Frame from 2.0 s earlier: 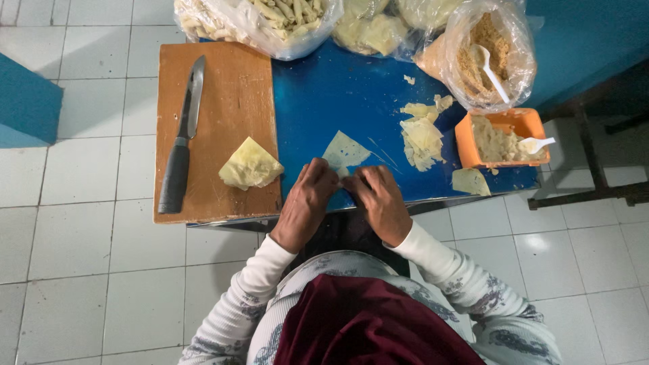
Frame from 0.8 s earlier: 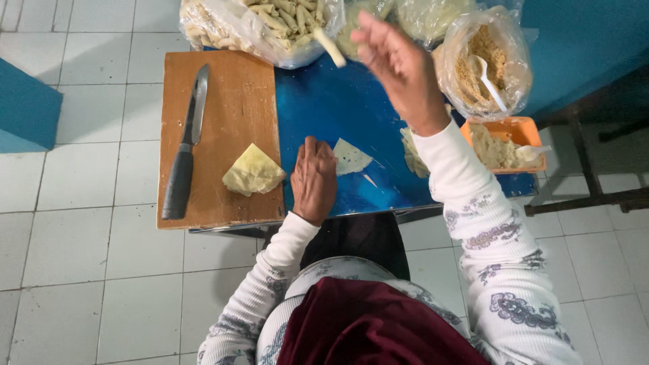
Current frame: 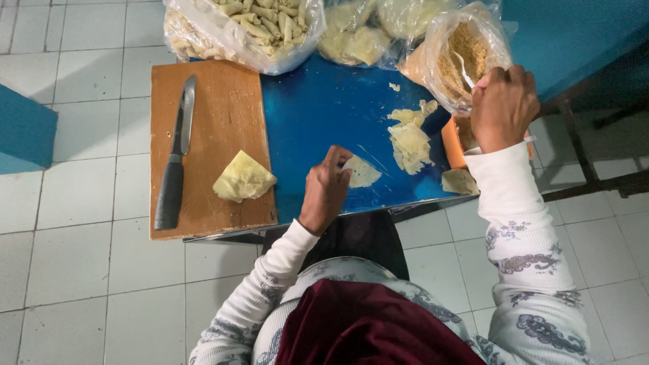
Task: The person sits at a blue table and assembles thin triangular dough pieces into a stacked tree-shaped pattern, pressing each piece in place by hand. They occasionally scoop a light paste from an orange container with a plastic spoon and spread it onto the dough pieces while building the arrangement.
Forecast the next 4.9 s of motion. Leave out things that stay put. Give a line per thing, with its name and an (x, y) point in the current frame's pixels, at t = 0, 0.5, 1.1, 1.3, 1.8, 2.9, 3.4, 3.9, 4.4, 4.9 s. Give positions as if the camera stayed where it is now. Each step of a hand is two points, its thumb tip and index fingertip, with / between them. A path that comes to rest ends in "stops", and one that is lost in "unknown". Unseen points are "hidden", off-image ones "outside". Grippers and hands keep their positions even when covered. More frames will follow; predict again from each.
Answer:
thin dough wrapper for a roll: (359, 172) (345, 177) (338, 180) (338, 180) (336, 179) (338, 180) (340, 180) (339, 179) (334, 178) (335, 174)
white plastic filling spoon: (467, 73) (476, 91) (482, 81) (471, 86) (358, 175) (445, 110) (464, 77) stops
left hand: (349, 169)/(346, 153) (329, 180)/(329, 158) (318, 188)/(317, 162) (316, 187)/(314, 161) (314, 187)/(308, 160) (327, 185)/(319, 164) (332, 195)/(326, 172) (335, 199)/(328, 176) (337, 200)/(331, 182) (325, 175)/(324, 176)
right hand: (478, 93)/(485, 90) (493, 102)/(493, 107) (504, 91)/(503, 86) (492, 96)/(492, 92) (377, 174)/(375, 173) (467, 130)/(469, 128) (367, 188)/(366, 176) (358, 183)/(358, 179) (347, 186)/(347, 181) (342, 177)/(339, 173)

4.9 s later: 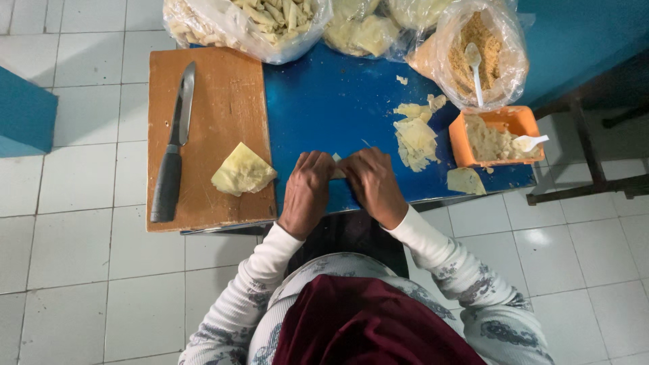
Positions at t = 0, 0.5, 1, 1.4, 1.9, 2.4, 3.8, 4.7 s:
thin dough wrapper for a roll: (338, 168) (337, 168) (339, 165) (338, 166) (340, 165) (340, 162) (356, 177) (364, 188)
left hand: (327, 169)/(327, 170) (331, 175)/(333, 172) (331, 169)/(330, 168) (332, 175)/(331, 167) (334, 169)/(335, 157) (335, 166)/(339, 159) (351, 177)/(355, 171) (359, 188)/(358, 182)
right hand: (345, 172)/(342, 168) (342, 179)/(343, 171) (344, 170)/(343, 163) (343, 167)/(346, 163) (344, 165)/(349, 161) (350, 166)/(348, 157) (398, 175)/(409, 170) (457, 162)/(468, 157)

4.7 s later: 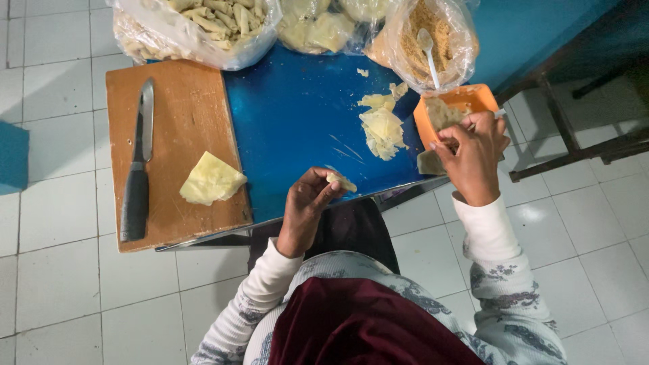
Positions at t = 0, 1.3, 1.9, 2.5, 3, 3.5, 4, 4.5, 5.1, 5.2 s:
thin dough wrapper for a roll: (342, 182) (342, 184) (341, 185) (262, 45) hidden hidden hidden hidden hidden hidden
stack of yellow dough wrappers: (212, 179) (212, 179) (212, 179) (221, 174) (227, 175) (291, 146) (306, 153) (296, 156) (293, 161) (298, 176)
thin triangular dough sheet: hidden hidden hidden hidden hidden hidden (314, 147) (331, 77) (314, 107) (314, 107)
left hand: (337, 183)/(335, 178) (338, 188)/(339, 178) (336, 190)/(336, 181) (234, 178)/(201, 159) (233, 178)/(212, 172) (282, 157)/(286, 142) (310, 155)/(303, 145) (293, 159)/(287, 153) (291, 166)/(281, 151) (290, 171)/(279, 149)
right hand: (432, 147)/(442, 141) (350, 195)/(358, 182) (352, 191)/(367, 172) (287, 34)/outside (306, 124)/(296, 114) (307, 164)/(304, 146) (331, 146)/(328, 145) (344, 82)/(340, 82) (314, 158)/(304, 124) (313, 182)/(305, 145)

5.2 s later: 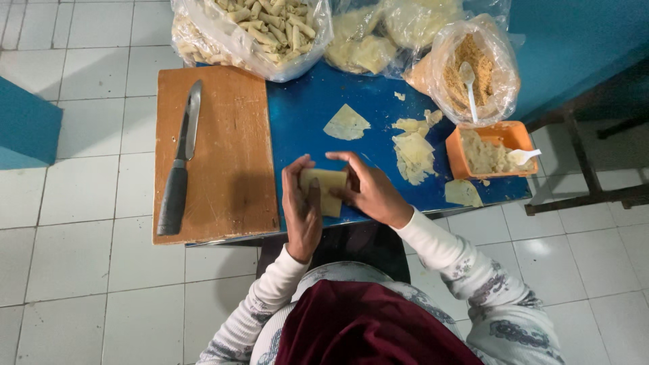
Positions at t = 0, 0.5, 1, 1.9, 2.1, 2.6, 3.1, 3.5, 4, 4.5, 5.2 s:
stack of yellow dough wrappers: (324, 190) (357, 163) (337, 159) (336, 167) stops
left hand: (315, 182)/(307, 160) (337, 168)/(342, 158) (327, 168)/(329, 169) (336, 175)/(330, 169) (332, 174)/(330, 171) (324, 170)/(327, 166) (340, 174)/(329, 165) stops
right hand: (334, 195)/(331, 159) (369, 164)/(375, 130) (345, 170)/(348, 162) (348, 173)/(348, 172) (353, 167)/(349, 169) (340, 183)/(341, 165) (350, 171)/(344, 170) (352, 170)/(353, 157) (346, 181)/(350, 157) (342, 188)/(348, 160) (363, 169)/(352, 153)

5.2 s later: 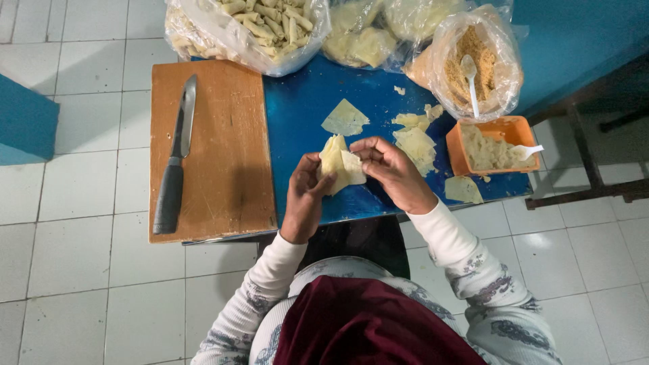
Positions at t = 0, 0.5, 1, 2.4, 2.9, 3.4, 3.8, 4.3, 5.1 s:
stack of yellow dough wrappers: (335, 163) (331, 164) (318, 165) (331, 165) (333, 166) (335, 165) (334, 163) (319, 171) (316, 171)
thin triangular dough sheet: (352, 167) (355, 163) (344, 120) stops
thin triangular dough sheet: hidden hidden hidden (346, 168) (341, 167) (349, 174) (347, 180) (355, 145) (347, 131)
left hand: (335, 172)/(329, 158) (326, 169)/(321, 165) (313, 172)/(308, 166) (325, 167)/(322, 164) (329, 168)/(325, 163) (331, 168)/(328, 163) (337, 170)/(328, 162) (312, 173)/(308, 164) (308, 171)/(304, 163)
right hand: (362, 165)/(352, 148) (354, 157)/(356, 161) (354, 117)/(348, 112) (344, 162)/(343, 158) (344, 167)/(343, 165) (347, 165)/(345, 167) (346, 161)/(347, 164) (373, 139)/(368, 137) (357, 147)/(350, 140)

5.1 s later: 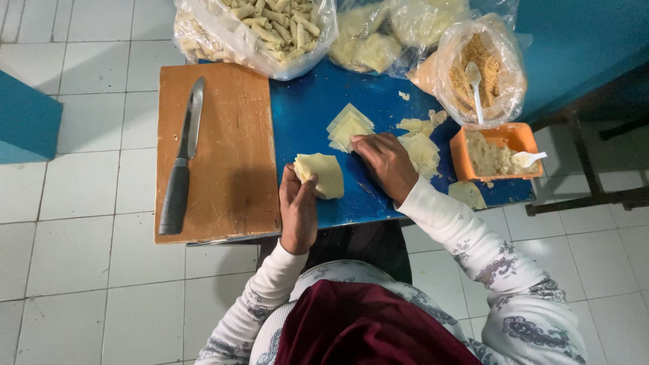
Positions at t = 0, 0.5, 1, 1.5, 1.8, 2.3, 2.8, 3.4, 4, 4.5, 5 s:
stack of yellow dough wrappers: (319, 174) (329, 167) (332, 170) (320, 175) (319, 170) (330, 167) (332, 169) (323, 166) (319, 170) (317, 170) (328, 165)
thin triangular dough sheet: hidden hidden (335, 161) (363, 109) (351, 141) stops
left hand: (312, 175)/(308, 166) (309, 164)/(314, 165) (330, 170)/(323, 169) (313, 171)/(306, 166) (304, 172)/(301, 163) (314, 170)/(314, 170) (327, 174)/(325, 173) (305, 172)/(305, 171) (300, 177)/(300, 175) (299, 176)/(298, 174) (320, 172)/(322, 170)
right hand: (361, 151)/(354, 144) (354, 153)/(357, 143) (347, 169)/(345, 168) (372, 121)/(371, 119) (360, 156)/(356, 150) (358, 156)/(357, 148) (340, 173)/(346, 164) (376, 140)/(374, 140) (366, 169)/(355, 157) (362, 163)/(358, 151) (337, 177)/(341, 164)

